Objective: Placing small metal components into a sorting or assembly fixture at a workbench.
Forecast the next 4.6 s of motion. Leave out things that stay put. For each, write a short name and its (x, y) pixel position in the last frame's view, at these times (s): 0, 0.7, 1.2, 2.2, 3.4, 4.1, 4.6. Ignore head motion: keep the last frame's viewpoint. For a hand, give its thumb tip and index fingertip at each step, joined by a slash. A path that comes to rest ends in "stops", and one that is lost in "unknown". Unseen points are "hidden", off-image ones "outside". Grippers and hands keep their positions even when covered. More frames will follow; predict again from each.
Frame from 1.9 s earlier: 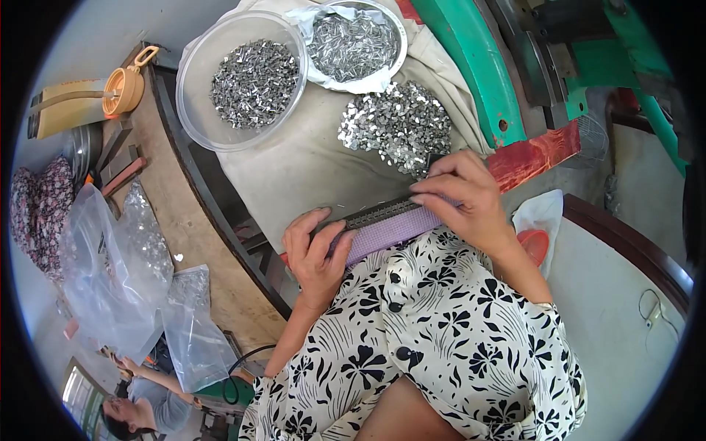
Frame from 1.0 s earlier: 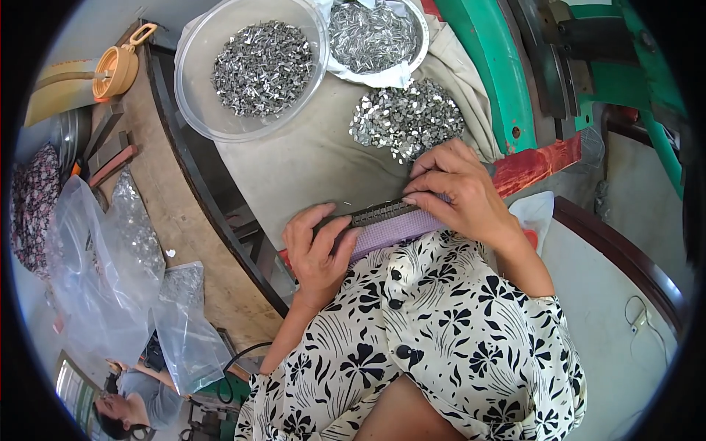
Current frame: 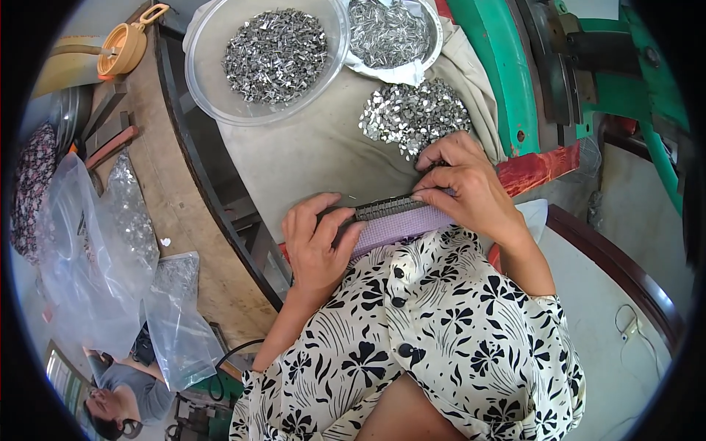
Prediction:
slotted dark metal fixture bar: (378, 209) (383, 206) (383, 205) (378, 212) (451, 192) (591, 161) (588, 152)
flat dark metal cover bar: (489, 172) (489, 172) (470, 167) (382, 206) (451, 187) (582, 155) (581, 150)
left hand: (355, 227)/(346, 212) (356, 225)/(347, 211) (351, 224)/(341, 207) (345, 215)/(336, 218) (389, 201)/(404, 176) (554, 107)/(561, 105) (549, 125)/(561, 119)
right hand: (422, 198)/(422, 188) (417, 66)/(419, 54) (482, 180)/(489, 160) (421, 214)/(410, 196) (470, 201)/(481, 184) (556, 180)/(568, 175) (551, 172)/(562, 165)

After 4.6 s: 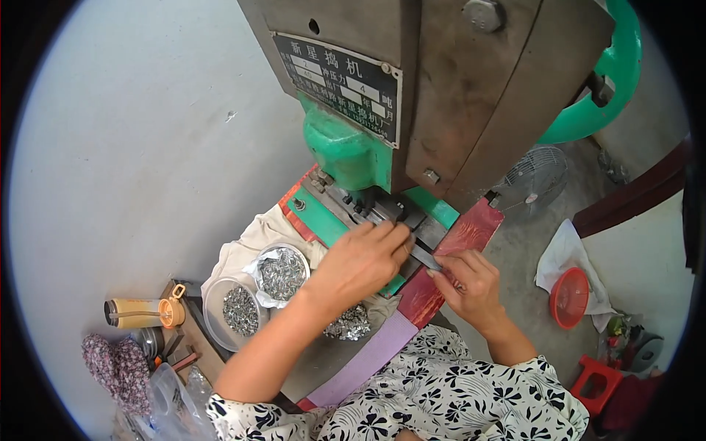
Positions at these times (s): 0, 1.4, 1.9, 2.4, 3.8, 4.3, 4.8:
slotted dark metal fixture bar: (417, 255) (391, 230) (380, 233) (380, 233) (378, 215) (395, 203) (385, 211)
flat dark metal cover bar: (419, 254) (393, 228) (382, 230) (382, 230) (379, 212) (396, 201) (386, 208)
left hand: (389, 260)/(401, 241) (390, 268)/(397, 239) (422, 258)/(338, 210) (403, 261)/(350, 211) (392, 227)/(349, 187) (410, 220)/(369, 174) (397, 227)/(353, 183)
right hand: (436, 275)/(440, 262) (412, 198)/(408, 192) (596, 148)/(600, 121) (583, 130)/(596, 108) (607, 135)/(613, 118) (662, 143)/(663, 134) (607, 142)/(610, 128)

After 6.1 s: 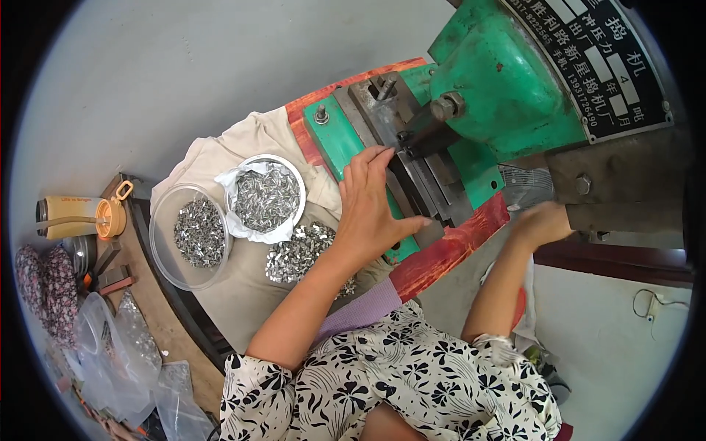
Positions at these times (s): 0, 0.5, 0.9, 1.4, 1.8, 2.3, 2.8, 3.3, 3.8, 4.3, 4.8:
slotted dark metal fixture bar: (421, 187) (428, 189) (444, 179) (451, 195) (485, 240) (233, 226) (168, 211) (322, 327) (316, 328) (323, 327) (323, 327)
flat dark metal cover bar: (424, 185) (430, 186) (445, 176) (452, 194) (482, 239) (239, 220) (342, 272) (432, 247) (407, 259) stops
left hand: (417, 222)/(390, 148) (429, 220)/(400, 143) (411, 212)/(396, 176) (419, 254)/(418, 239) (421, 266)/(419, 246) (215, 249)/(222, 224) (165, 228)/(164, 210) (311, 325)/(319, 321) (299, 344)/(293, 333) (279, 326)/(274, 320) (282, 327)/(277, 321)
right hand: (567, 187)/(574, 177) (461, 166)/(455, 149) (449, 212)/(458, 212) (459, 222)/(464, 217) (484, 268)/(485, 251) (260, 227)/(254, 182) (368, 259)/(363, 250) (440, 240)/(442, 234) (363, 297)/(358, 291) (320, 318)/(317, 313) (309, 325)/(306, 319)

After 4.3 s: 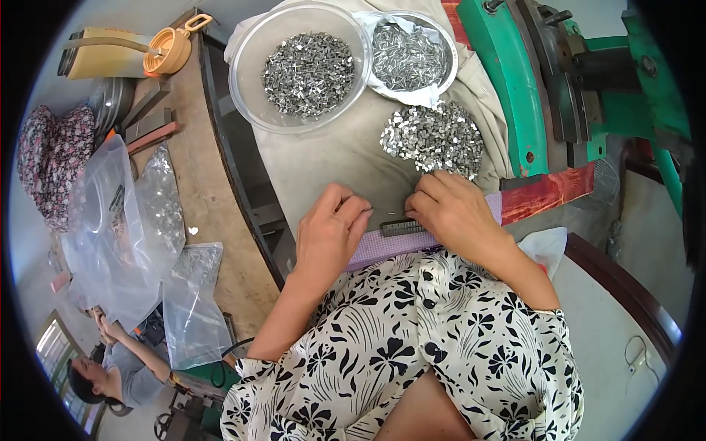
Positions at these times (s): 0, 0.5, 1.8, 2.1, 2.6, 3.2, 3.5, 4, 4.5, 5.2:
left hand: (362, 215)/(360, 206) (366, 216)/(364, 207) (364, 210)/(363, 204) (377, 230)/(373, 227) (377, 229)/(373, 224) (365, 216)/(364, 213) (362, 217)/(358, 210) (405, 140)/(399, 135) (393, 158)/(411, 131) (368, 189)/(375, 168)
right hand: (415, 217)/(415, 209) (401, 221)/(400, 213) (405, 219)/(408, 212) (422, 169)/(428, 164) (418, 244)/(410, 221) (422, 187)/(423, 178) (403, 163)/(409, 162) (414, 172)/(421, 165) (421, 171)/(424, 141) (418, 213)/(411, 193)

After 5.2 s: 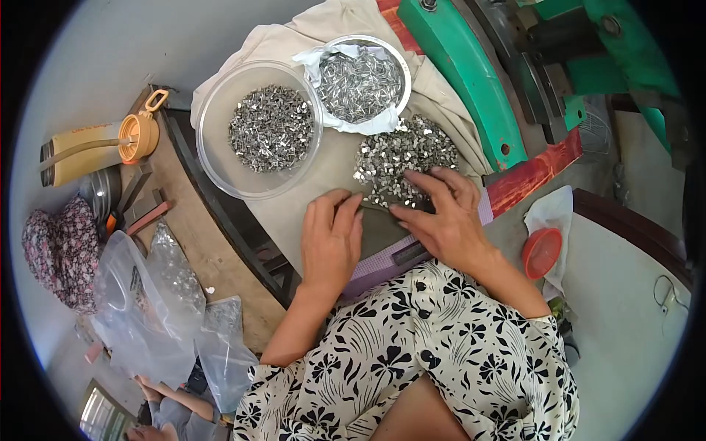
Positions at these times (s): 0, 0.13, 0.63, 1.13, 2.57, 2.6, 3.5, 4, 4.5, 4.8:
left hand: (355, 217)/(357, 196) (358, 216)/(357, 199) (353, 217)/(351, 208) (360, 213)/(357, 208) (352, 223)/(353, 213) (351, 224)/(352, 214) (362, 208)/(358, 203) (363, 249)/(360, 244) (397, 266)/(395, 259) (399, 268)/(394, 254)
right hand: (409, 226)/(396, 211) (417, 220)/(411, 209) (402, 211)/(392, 204) (399, 210)/(390, 203) (401, 214)/(393, 207) (398, 211)/(390, 206) (426, 250)/(420, 242) (383, 200)/(384, 195) (429, 248)/(430, 243) (421, 226)/(417, 217)

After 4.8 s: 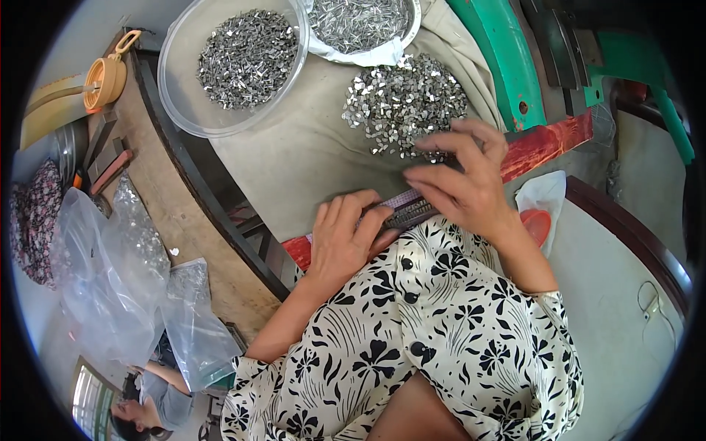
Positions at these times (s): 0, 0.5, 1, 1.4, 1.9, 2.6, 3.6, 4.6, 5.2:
slotted dark metal fixture bar: (409, 214) (393, 209) (392, 208) (389, 209) (392, 208) (403, 205) (401, 206) (402, 206) (396, 206)
left hand: (388, 232)/(384, 215) (372, 228)/(365, 212) (375, 225)/(374, 213) (367, 229)/(362, 211) (372, 225)/(370, 212) (392, 219)/(389, 208) (379, 223)/(377, 209) (343, 190)/(342, 179) (381, 220)/(377, 208)
right hand: (418, 184)/(416, 173) (384, 159)/(387, 153) (390, 164)/(391, 157) (418, 191)/(423, 184) (412, 220)/(407, 211) (392, 163)/(395, 156) (397, 165)/(389, 157) (398, 166)/(398, 161) (419, 203)/(417, 196)

